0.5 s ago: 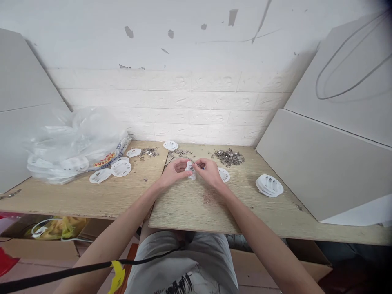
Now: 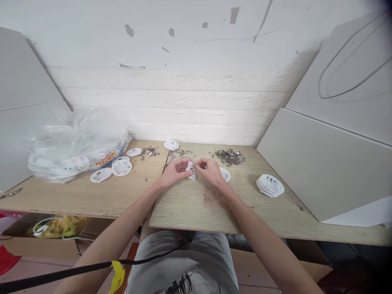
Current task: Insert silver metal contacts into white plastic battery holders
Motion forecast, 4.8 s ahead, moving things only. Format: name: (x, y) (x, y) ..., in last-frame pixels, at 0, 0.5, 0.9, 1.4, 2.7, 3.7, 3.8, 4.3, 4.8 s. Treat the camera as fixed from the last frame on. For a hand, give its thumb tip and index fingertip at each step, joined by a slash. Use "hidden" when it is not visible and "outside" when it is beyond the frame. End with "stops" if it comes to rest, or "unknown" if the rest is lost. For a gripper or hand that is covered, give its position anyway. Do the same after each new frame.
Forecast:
round white plastic battery holder: (191, 170) (192, 169) (191, 170) (190, 171) (182, 163) (182, 163) (182, 163) (183, 166) (186, 168)
left hand: (193, 173)/(192, 162) (193, 171)/(193, 161) (193, 172)/(193, 162) (194, 173)/(193, 163) (179, 152)/(185, 157) (180, 153)/(186, 158) (179, 153)/(186, 158) (184, 158)/(188, 163) (188, 161)/(190, 167)

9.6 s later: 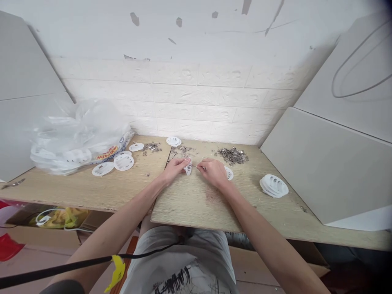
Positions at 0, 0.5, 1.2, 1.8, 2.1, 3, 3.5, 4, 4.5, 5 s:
left hand: (191, 160)/(194, 165) (182, 151)/(187, 158) (183, 152)/(187, 158) (184, 153)/(188, 159) (187, 155)/(190, 162) (189, 156)/(191, 163) (185, 154)/(188, 160) (187, 155)/(190, 162) (183, 153)/(187, 158) (181, 154)/(186, 157)
right hand: (199, 166)/(198, 170) (198, 164)/(198, 167) (198, 165)/(198, 167) (198, 165)/(198, 168) (198, 166)/(197, 169) (198, 166)/(197, 168) (198, 166)/(195, 167) (199, 167)/(195, 168) (198, 167)/(195, 167) (195, 166)/(191, 165)

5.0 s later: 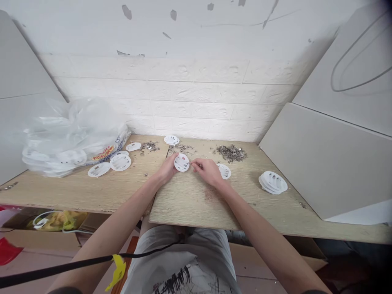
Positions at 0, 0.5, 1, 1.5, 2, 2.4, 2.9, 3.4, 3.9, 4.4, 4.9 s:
round white plastic battery holder: (182, 163) (182, 163) (184, 165) (185, 166) (184, 166) (176, 157) (173, 159) (181, 154) (187, 157) (182, 151) (171, 153)
small black-handled screwdriver: (195, 164) (195, 164) (193, 166) (191, 166) (208, 172) (228, 180) (260, 193) (242, 189) (244, 194) hidden hidden
left hand: (179, 153)/(184, 156) (180, 151)/(184, 156) (185, 154)/(187, 163) (186, 155)/(187, 165) (186, 155)/(185, 164) (174, 148)/(178, 154) (179, 154)/(176, 154) (188, 150)/(188, 149) (185, 155)/(183, 155) (175, 152)/(178, 152) (167, 154)/(169, 154)
right hand: (194, 164)/(189, 164) (195, 165)/(190, 163) (194, 166)/(191, 167) (195, 169)/(191, 169) (194, 168)/(190, 169) (199, 182)/(189, 175) (254, 191)/(241, 189) (233, 188)/(231, 195) (237, 193)/(231, 200) unknown

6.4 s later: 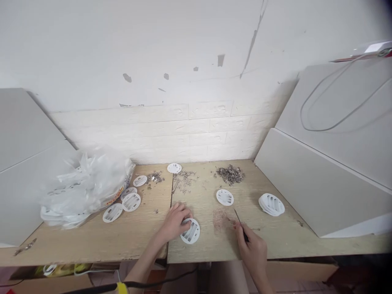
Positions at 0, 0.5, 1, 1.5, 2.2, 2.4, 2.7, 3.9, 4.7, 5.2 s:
round white plastic battery holder: (190, 231) (181, 210) (180, 205) (181, 197) (190, 193) stops
round white plastic battery holder: (225, 197) (225, 197) (225, 197) (225, 197) (202, 201) (195, 202) (195, 208) (197, 219) stops
small black-handled screwdriver: (241, 225) (241, 224) (239, 223) (239, 196) (217, 201) (210, 203) (201, 214) (206, 183) (192, 181) (195, 181)
left hand: (188, 221)/(191, 220) (180, 204)/(181, 204) (181, 199)/(183, 199) (180, 198)/(174, 189) (185, 205)/(186, 195) (185, 206)/(186, 196) (186, 206)/(188, 198) (190, 205)/(193, 209) (187, 189)/(190, 192) (186, 188)/(190, 190)
right hand: (237, 225)/(234, 226) (236, 224)/(234, 227) (235, 223)/(233, 228) (233, 196)/(233, 194) unknown

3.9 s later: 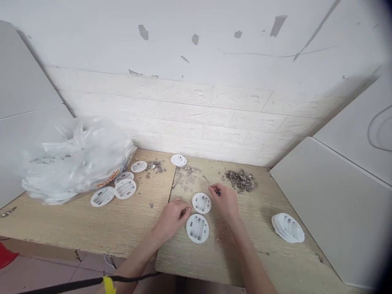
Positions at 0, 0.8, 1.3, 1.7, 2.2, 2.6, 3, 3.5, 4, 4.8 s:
small black-handled screwdriver: (213, 186) (196, 180) (200, 181) (200, 176) (193, 182) stops
left hand: (190, 208)/(193, 213) (190, 188)/(192, 193) (189, 188)/(193, 191) (189, 187)/(192, 188) (188, 185)/(188, 181) (191, 183)/(193, 184) (190, 181)/(189, 184) (187, 180)/(186, 185) (189, 182)/(187, 184) (187, 183)/(188, 185)
right hand: (210, 187)/(209, 191) (196, 181)/(195, 184) (200, 178)/(199, 180) (199, 177)/(198, 178) (192, 181)/(189, 181) (191, 182)/(188, 181) (191, 182)/(188, 179) (188, 182)/(186, 183) stops

